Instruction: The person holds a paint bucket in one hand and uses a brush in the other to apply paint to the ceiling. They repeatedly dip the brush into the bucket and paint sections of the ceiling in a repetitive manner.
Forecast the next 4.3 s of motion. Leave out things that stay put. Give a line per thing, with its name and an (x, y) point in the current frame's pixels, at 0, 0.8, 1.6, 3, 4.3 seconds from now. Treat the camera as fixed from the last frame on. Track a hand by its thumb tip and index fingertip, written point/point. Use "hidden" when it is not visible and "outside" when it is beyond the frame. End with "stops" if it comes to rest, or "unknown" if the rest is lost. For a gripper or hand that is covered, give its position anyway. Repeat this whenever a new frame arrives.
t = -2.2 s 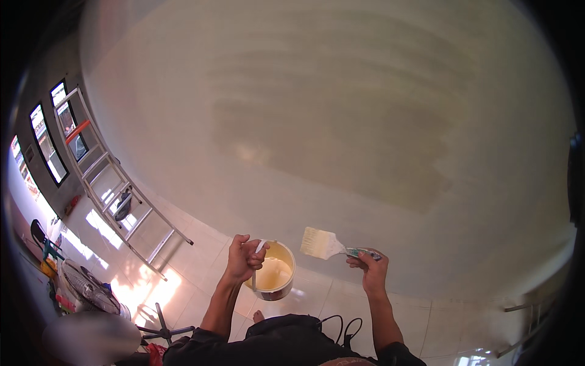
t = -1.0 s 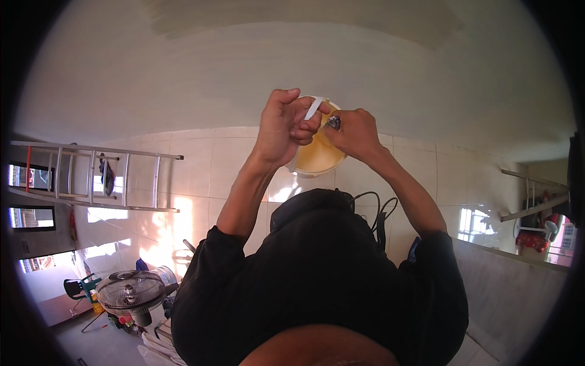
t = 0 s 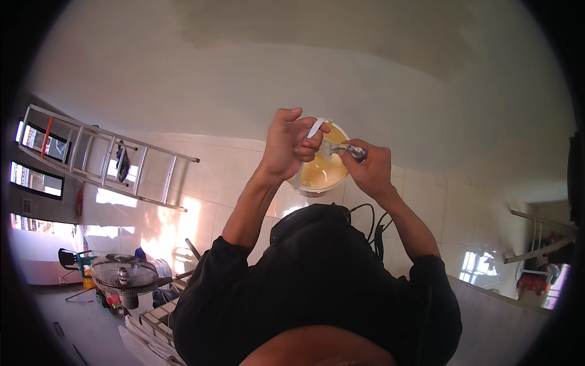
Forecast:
white paint bucket with red label: (321, 160) (320, 153) (287, 139) (218, 127) (186, 121)
wide paintbrush with green handle: (338, 149) (331, 141) (301, 142) (245, 112) (347, 71)
left hand: (294, 108)/(328, 130) (293, 117)/(324, 136) (260, 96)/(294, 114) (194, 88)/(226, 103) (145, 99)/(171, 103)
right hand: (341, 155)/(343, 149) (335, 149)/(334, 140) (307, 145)/(308, 137) (253, 124)/(256, 115) (356, 88)/(360, 84)

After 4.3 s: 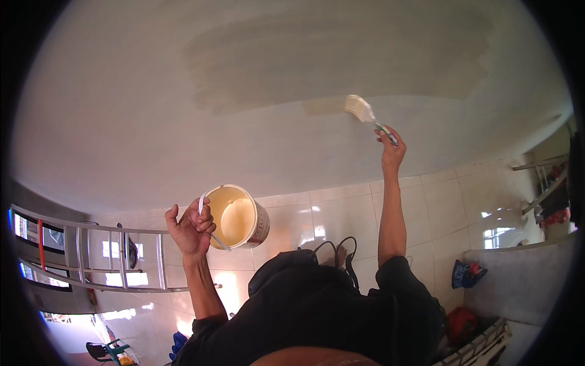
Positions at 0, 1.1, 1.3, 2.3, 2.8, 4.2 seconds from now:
white paint bucket with red label: (236, 218) (195, 222) (199, 220) (200, 225) (203, 223) (184, 227)
wide paintbrush with green handle: (369, 117) (325, 122) (386, 128) (389, 124) (267, 131) (217, 197)
left hand: (172, 202)/(206, 200) (138, 208)/(166, 204) (143, 208)/(169, 205) (141, 213)/(169, 210) (141, 212)/(169, 208) (146, 210)/(173, 208)
right hand: (383, 133)/(384, 127) (334, 141)/(340, 135) (376, 141)/(382, 138) (391, 138)/(395, 134) (267, 151)/(274, 141) (232, 192)/(232, 186)

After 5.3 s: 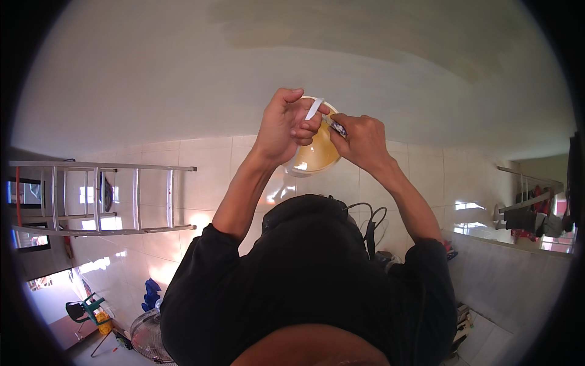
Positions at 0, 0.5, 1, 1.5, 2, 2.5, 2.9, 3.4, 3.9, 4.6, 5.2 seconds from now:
white paint bucket with red label: (312, 139) (328, 146) (347, 143) (367, 141) (370, 142) (365, 141) (363, 141) (359, 143) (361, 140) (313, 154) (308, 155)
wide paintbrush with green handle: (333, 124) (343, 140) (357, 131) (367, 121) (355, 144) (368, 120) (361, 134) (362, 120) (400, 113) (438, 93) (381, 75)
left hand: (294, 89)/(326, 112) (309, 86)/(341, 114) (326, 93)/(353, 115) (340, 102)/(366, 121) (345, 93)/(366, 112) (342, 98)/(363, 116) (340, 92)/(362, 112) (337, 96)/(359, 113) (315, 98)/(344, 112) (239, 130)/(272, 128) (235, 137)/(268, 135)
right hand: (333, 131)/(339, 130) (350, 143)/(350, 137) (361, 137)/(362, 131) (373, 135)/(376, 128) (365, 142)/(360, 136) (372, 129)/(375, 125) (368, 137)/(368, 132) (367, 129)/(368, 123) (415, 123)/(413, 115) (445, 108)/(446, 105) (376, 91)/(383, 86)

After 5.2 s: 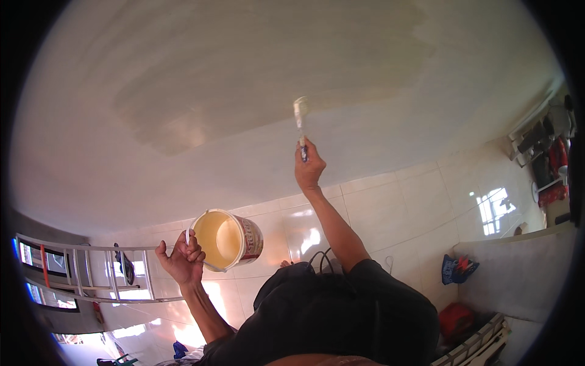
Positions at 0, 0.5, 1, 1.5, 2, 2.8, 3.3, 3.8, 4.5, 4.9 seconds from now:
white paint bucket with red label: (227, 240) (225, 245) (234, 239) (233, 239) (231, 239) (221, 260) (209, 252) (205, 226) (213, 248) (235, 246)
wide paintbrush with green handle: (301, 126) (345, 110) (402, 105) (293, 143) (297, 152) (279, 170) (282, 172) stops
left hand: (159, 239)/(186, 231) (155, 242)/(183, 234) (161, 237)/(191, 230) (174, 222)/(202, 222) (183, 224)/(207, 224) (157, 243)/(194, 235) (157, 228)/(197, 226) (167, 187)/(192, 196) (162, 201)/(193, 206) (175, 213)/(204, 215)
right hand: (300, 146)/(306, 138) (358, 123)/(360, 119) (396, 117)/(402, 115) (305, 156)/(308, 149) (322, 159)/(317, 154) (324, 151)/(315, 156) (332, 152)/(321, 158) (333, 167)/(325, 170) (329, 163)/(319, 167) (326, 157)/(317, 163)

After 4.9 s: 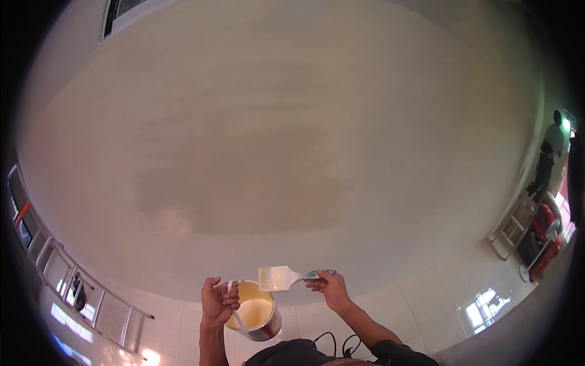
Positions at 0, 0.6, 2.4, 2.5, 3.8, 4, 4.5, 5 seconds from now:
white paint bucket with red label: (253, 311) (261, 309) (257, 311) (257, 309) (257, 298) (256, 298) (239, 304) (208, 296)
wide paintbrush with green handle: (292, 277) (295, 286) (272, 292) (272, 291) (278, 286) (277, 288) (256, 306) (222, 288)
left hand: (216, 277)/(237, 286) (229, 276)/(254, 287) (238, 262)/(258, 276) (238, 262)/(258, 276) (237, 265)/(265, 277) (236, 265)/(263, 277) (223, 266)/(247, 278) (183, 270)/(207, 281)
right hand: (320, 271)/(313, 275) (315, 271)/(312, 274) (269, 293)/(272, 291) (270, 292)/(273, 289) (280, 291)/(280, 284) (279, 292)/(279, 285) (261, 300)/(262, 300) (228, 292)/(224, 283)

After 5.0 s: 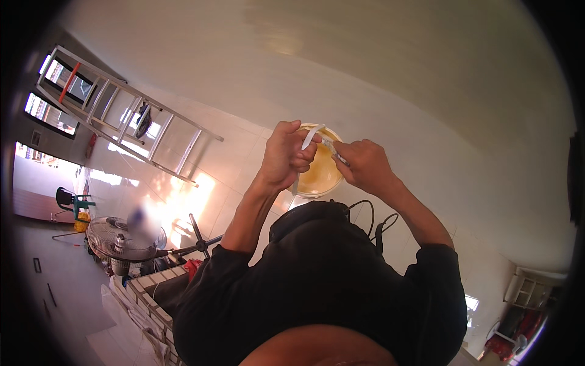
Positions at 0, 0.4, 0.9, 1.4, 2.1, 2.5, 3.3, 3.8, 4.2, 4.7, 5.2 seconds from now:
white paint bucket with red label: (315, 163) (299, 140) (261, 115) (238, 94) (239, 91) (237, 92) (202, 100) (197, 105) (196, 108) (204, 106) (207, 106)
wide paintbrush with green handle: (333, 151) (308, 145) (301, 119) (258, 112) (251, 109) (280, 102) (395, 123) (304, 81) (278, 68) (404, 129) (296, 87)
left hand: (294, 120)/(321, 141) (279, 99)/(304, 117) (258, 83)/(280, 104) (237, 60)/(253, 82) (230, 55)/(248, 74) (218, 56)/(238, 73) (164, 71)/(187, 77) (155, 80)/(177, 85) (155, 78)/(177, 85) (160, 77)/(182, 84) (168, 74)/(188, 82)
right hand: (338, 159)/(338, 146) (318, 139)/(317, 142) (298, 126)/(300, 114) (263, 113)/(265, 113) (257, 112)/(262, 108) (294, 113)/(296, 108) (387, 137)/(393, 137) (289, 95)/(302, 91) (283, 86)/(287, 79) (392, 143)/(398, 144) (296, 105)/(305, 100)

